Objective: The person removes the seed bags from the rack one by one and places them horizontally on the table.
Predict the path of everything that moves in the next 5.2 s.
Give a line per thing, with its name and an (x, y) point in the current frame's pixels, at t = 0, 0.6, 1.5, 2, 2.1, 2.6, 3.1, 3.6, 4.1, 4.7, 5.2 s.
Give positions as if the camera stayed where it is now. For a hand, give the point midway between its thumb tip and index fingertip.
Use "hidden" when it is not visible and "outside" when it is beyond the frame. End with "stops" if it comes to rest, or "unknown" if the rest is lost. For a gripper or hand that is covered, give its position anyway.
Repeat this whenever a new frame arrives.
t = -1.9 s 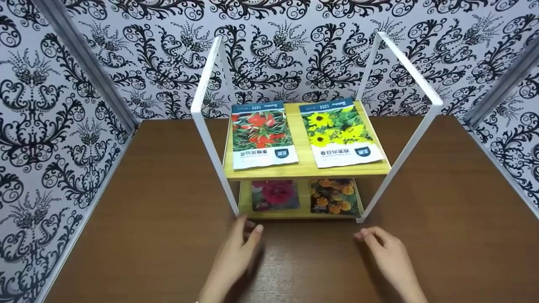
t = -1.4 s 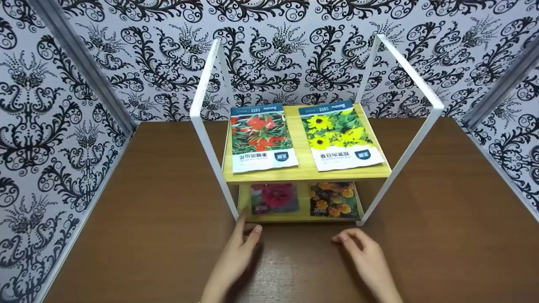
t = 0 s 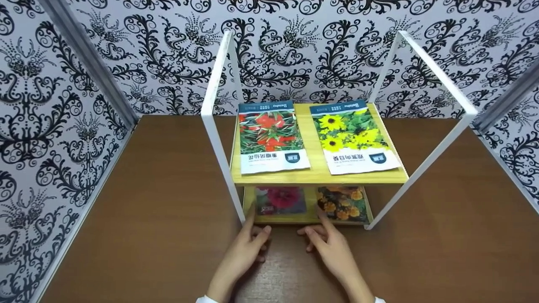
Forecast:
pink hollyhock seed packet: (280, 195) (280, 195) (278, 199) (277, 201) (278, 202) (278, 202) (277, 203) (278, 205) (279, 214) (280, 224) (283, 232)
left hand: (262, 215) (263, 218) (259, 219) (258, 225) (258, 226) (256, 227) (257, 226) (257, 229) (260, 232) (259, 227) (259, 234)
right hand: (313, 217) (308, 215) (304, 219) (307, 220) (308, 221) (310, 221) (309, 221) (311, 219) (307, 220) (304, 227) (306, 225)

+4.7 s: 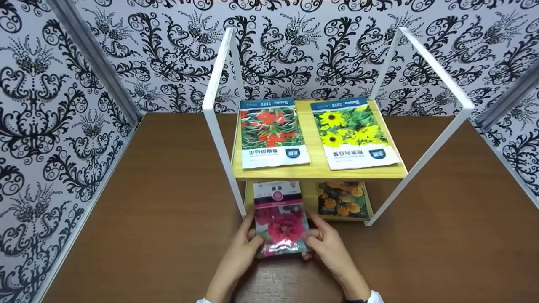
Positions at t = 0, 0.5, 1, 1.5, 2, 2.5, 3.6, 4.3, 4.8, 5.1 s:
pink hollyhock seed packet: (280, 219) (284, 227) (285, 239) (282, 253) (277, 264) (272, 269) (250, 267) (233, 264) (227, 263) (226, 263)
left hand: (260, 222) (260, 229) (261, 238) (258, 246) (254, 256) (247, 256) (231, 248) (217, 240) (211, 236) (209, 237)
right hand: (305, 223) (306, 221) (308, 223) (309, 236) (304, 239) (300, 244) (279, 249) (262, 248) (256, 247) (253, 247)

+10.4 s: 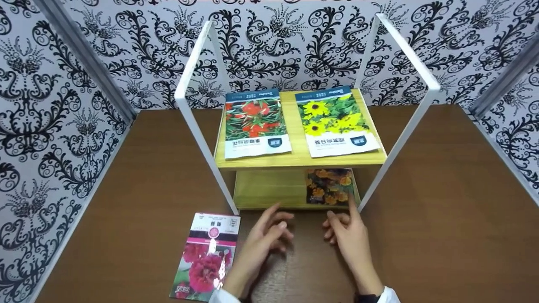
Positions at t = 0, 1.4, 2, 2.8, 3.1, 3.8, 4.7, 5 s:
orange marigold seed packet: (330, 184) (328, 186) (326, 189) (323, 192) (320, 195) (315, 197) (314, 204) (313, 207)
left hand: (283, 215) (309, 197) (306, 199) (303, 205) (301, 204) (296, 206) (292, 204) (293, 202)

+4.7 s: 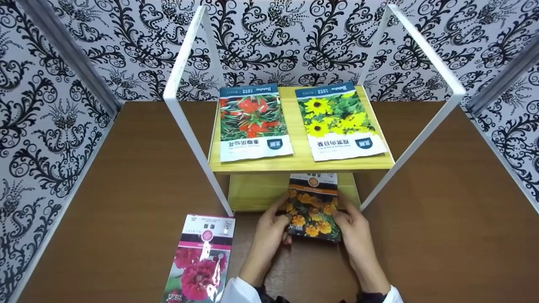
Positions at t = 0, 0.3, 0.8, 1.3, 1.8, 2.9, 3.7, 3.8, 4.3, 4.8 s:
orange marigold seed packet: (312, 206) (312, 209) (310, 210) (309, 211) (311, 217) (304, 214) (317, 227) (316, 230) (299, 249) (283, 256)
left hand: (290, 207) (292, 204) (290, 203) (291, 204) (293, 205) (286, 202) (296, 214) (295, 217) (279, 235) (262, 245)
right hand: (337, 202) (336, 206) (334, 206) (336, 205) (339, 207) (328, 198) (347, 213) (346, 216) (332, 223) (313, 229)

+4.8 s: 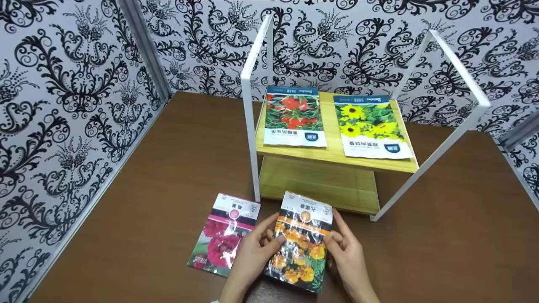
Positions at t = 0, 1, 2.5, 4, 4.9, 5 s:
orange marigold seed packet: (300, 241) (280, 237) (278, 242) (277, 242) (281, 246) (281, 246)
left hand: (283, 227) (263, 228) (262, 233) (258, 225) (284, 202) (286, 199)
right hand: (331, 222) (307, 237) (303, 239) (302, 235) (352, 218) (365, 213)

